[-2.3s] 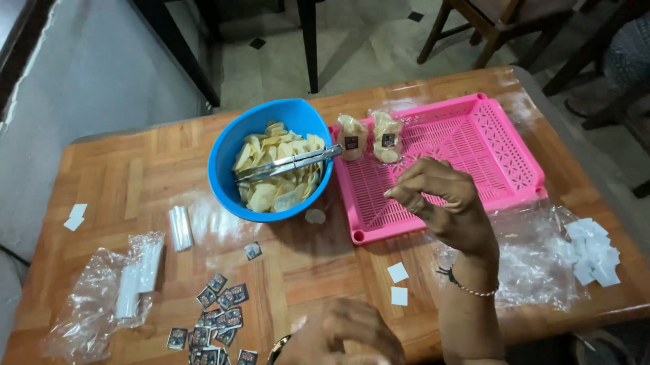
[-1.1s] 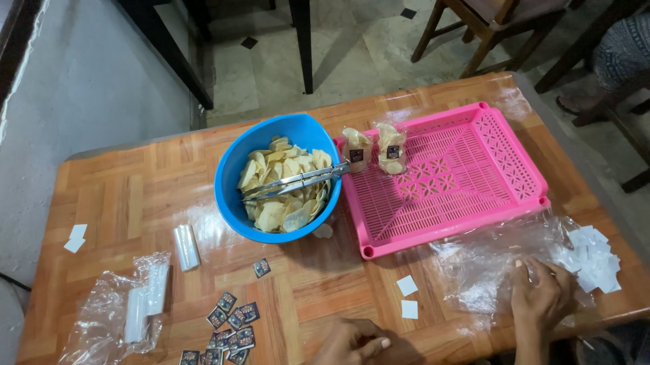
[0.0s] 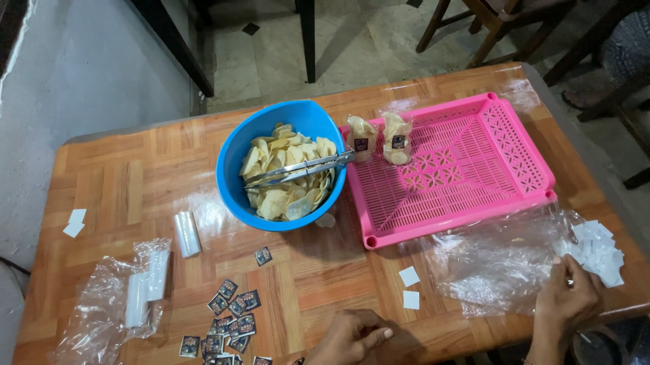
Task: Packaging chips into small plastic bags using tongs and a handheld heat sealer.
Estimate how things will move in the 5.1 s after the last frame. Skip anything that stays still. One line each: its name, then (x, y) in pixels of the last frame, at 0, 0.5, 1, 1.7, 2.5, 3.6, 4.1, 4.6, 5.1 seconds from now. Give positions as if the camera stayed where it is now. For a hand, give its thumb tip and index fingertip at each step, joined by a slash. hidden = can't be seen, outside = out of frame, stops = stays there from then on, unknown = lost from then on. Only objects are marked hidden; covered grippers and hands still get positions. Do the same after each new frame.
clear plastic bag: hidden (537, 255) (537, 233) (421, 239) (395, 242) (433, 236) (418, 233) (381, 240) (365, 230)
clear plastic bag: hidden hidden hidden hidden outside (528, 316) (474, 272) (466, 267) (466, 267)
left hand: (390, 332)/(390, 332) (403, 332)/(396, 335) (424, 308)/(415, 251) (378, 252)/(379, 246) (362, 266)/(365, 256) (403, 243)/(402, 235) (383, 245)/(386, 236) (351, 260)/(354, 248) (341, 250)/(341, 241)
right hand: (561, 261)/(569, 256) (621, 251)/(614, 253) outside (506, 200)/(478, 194) outside (584, 333)/(579, 306) (519, 258)/(525, 233) (505, 250)/(527, 237) (419, 264)/(450, 229)

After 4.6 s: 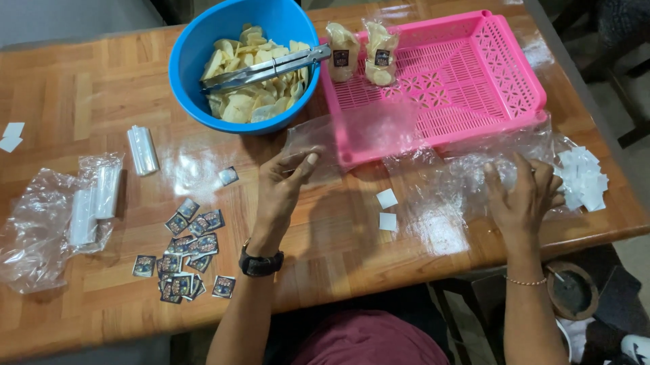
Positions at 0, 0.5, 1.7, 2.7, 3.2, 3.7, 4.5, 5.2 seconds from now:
clear plastic bag: (351, 137) (334, 125) (331, 130) (346, 92) (312, 23) (316, 34) (338, 57) (352, 74)
clear plastic bag: (447, 188) (447, 188) (492, 176) hidden hidden hidden hidden hidden
clear plastic bag: hidden hidden hidden hidden hidden hidden (442, 93) (475, 176)
left hand: (317, 157)/(322, 148) (306, 146)/(308, 140) (301, 157)/(303, 149) (303, 120)/(309, 109) (256, 60)/(273, 66) (239, 50)/(251, 54) (261, 73)/(274, 48) (280, 72)/(297, 59)
right hand: (487, 169)/(510, 158) (396, 181)/(430, 139) (506, 186)/(568, 193) (433, 110)/(466, 54) (383, 16)/(377, 18) (389, 19)/(380, 28) (499, 78)/(486, 101) (524, 148)/(544, 146)

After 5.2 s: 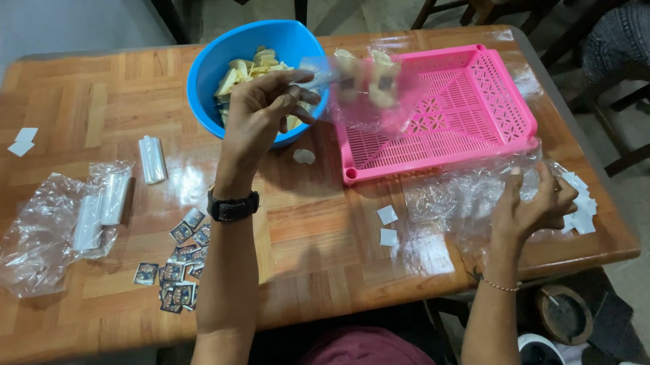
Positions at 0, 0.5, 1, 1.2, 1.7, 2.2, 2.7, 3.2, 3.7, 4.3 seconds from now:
clear plastic bag: (364, 93) (357, 114) (339, 101) (343, 103) (339, 113) (330, 117) (321, 127) (313, 133) (300, 140) (313, 133)
left hand: (298, 88)/(314, 77) (303, 101)/(323, 90) (303, 84)/(296, 60) (296, 75)/(303, 73) (305, 84)/(309, 87) (309, 90)/(309, 95) (312, 93)/(310, 97) (307, 88)/(305, 99) (311, 93)/(302, 104) (301, 97)/(326, 86)
right hand: (519, 167)/(537, 166) (344, 115)/(378, 52) (342, 60)/(335, 62) (346, 64)/(340, 72) (341, 67)/(334, 74) (341, 85)/(341, 62) (326, 75)/(330, 70) (329, 81)/(331, 79) (311, 99)/(317, 91) (329, 101)/(330, 94)

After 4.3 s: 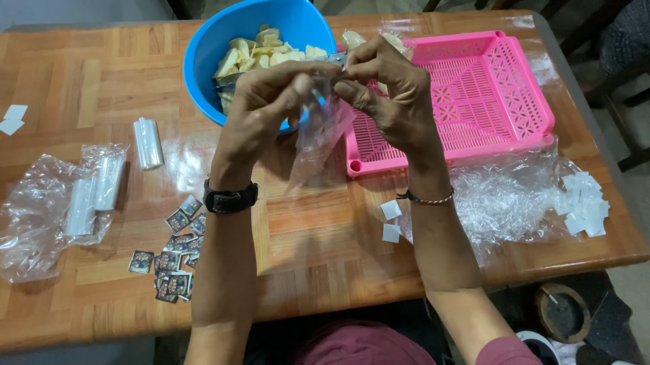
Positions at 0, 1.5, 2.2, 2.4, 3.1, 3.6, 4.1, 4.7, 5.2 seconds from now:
clear plastic bag: (319, 124) (319, 126) (333, 109) (337, 112) (347, 103) (353, 103) (356, 98) (360, 98) (362, 98)
left hand: (307, 84)/(334, 72) (328, 85)/(330, 83) (339, 97)/(323, 107) (347, 111)/(332, 108) (337, 116)/(331, 115) (339, 126)/(342, 115) (328, 126)/(331, 111) (338, 128)/(337, 117) (343, 137)/(331, 137)
right hand: (338, 89)/(339, 81) (330, 117)/(337, 110) (357, 70)/(363, 74) (350, 83)/(351, 79) (355, 82)/(354, 76) (369, 92)/(374, 85) (383, 83)/(389, 93) (407, 62)/(409, 92) (400, 56)/(406, 92)

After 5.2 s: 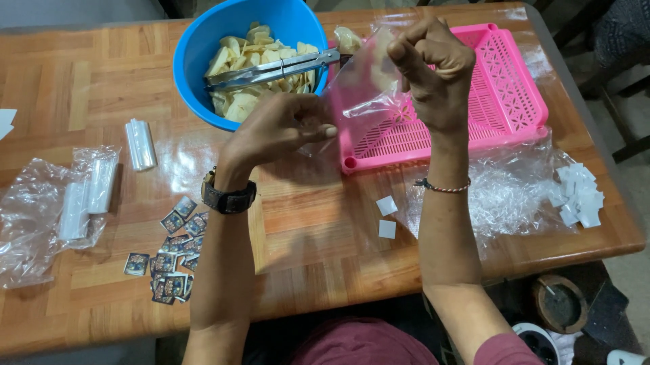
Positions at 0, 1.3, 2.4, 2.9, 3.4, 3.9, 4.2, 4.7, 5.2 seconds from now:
clear plastic bag: (355, 93) (337, 94) (340, 94) (336, 97) (311, 78) (233, 45) (242, 38) (253, 39) (259, 41)
left hand: (337, 132)/(325, 133) (340, 107)/(310, 110) (341, 124)/(323, 115) (341, 119)/(326, 111) (317, 103)/(316, 83) (260, 77)/(251, 58) (264, 77)/(259, 61) (270, 80)/(266, 64) (274, 80)/(269, 66)
right hand: (392, 50)/(399, 86) (331, 97)/(337, 91) (334, 104)/(341, 96) (343, 100)/(358, 93) (403, 42)/(397, 21) (301, 71)/(309, 41) (286, 81)/(291, 58) (285, 83)/(301, 67) (287, 87)/(287, 60)

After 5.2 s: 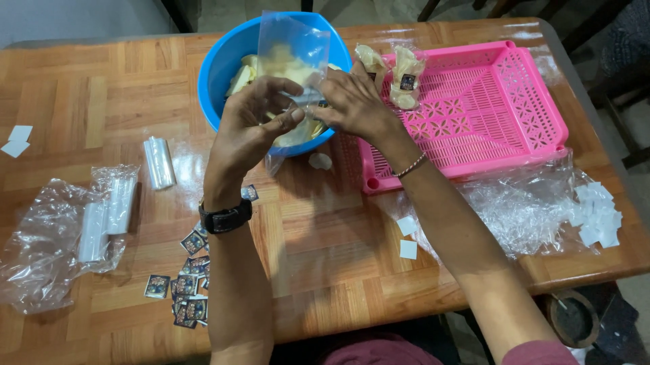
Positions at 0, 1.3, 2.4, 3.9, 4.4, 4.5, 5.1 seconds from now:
right hand: (309, 110)/(307, 81) (301, 113)/(312, 86) (300, 115)/(302, 95) (309, 112)/(296, 96) (294, 111)/(305, 77) (303, 113)/(309, 105) (292, 108)/(306, 107)

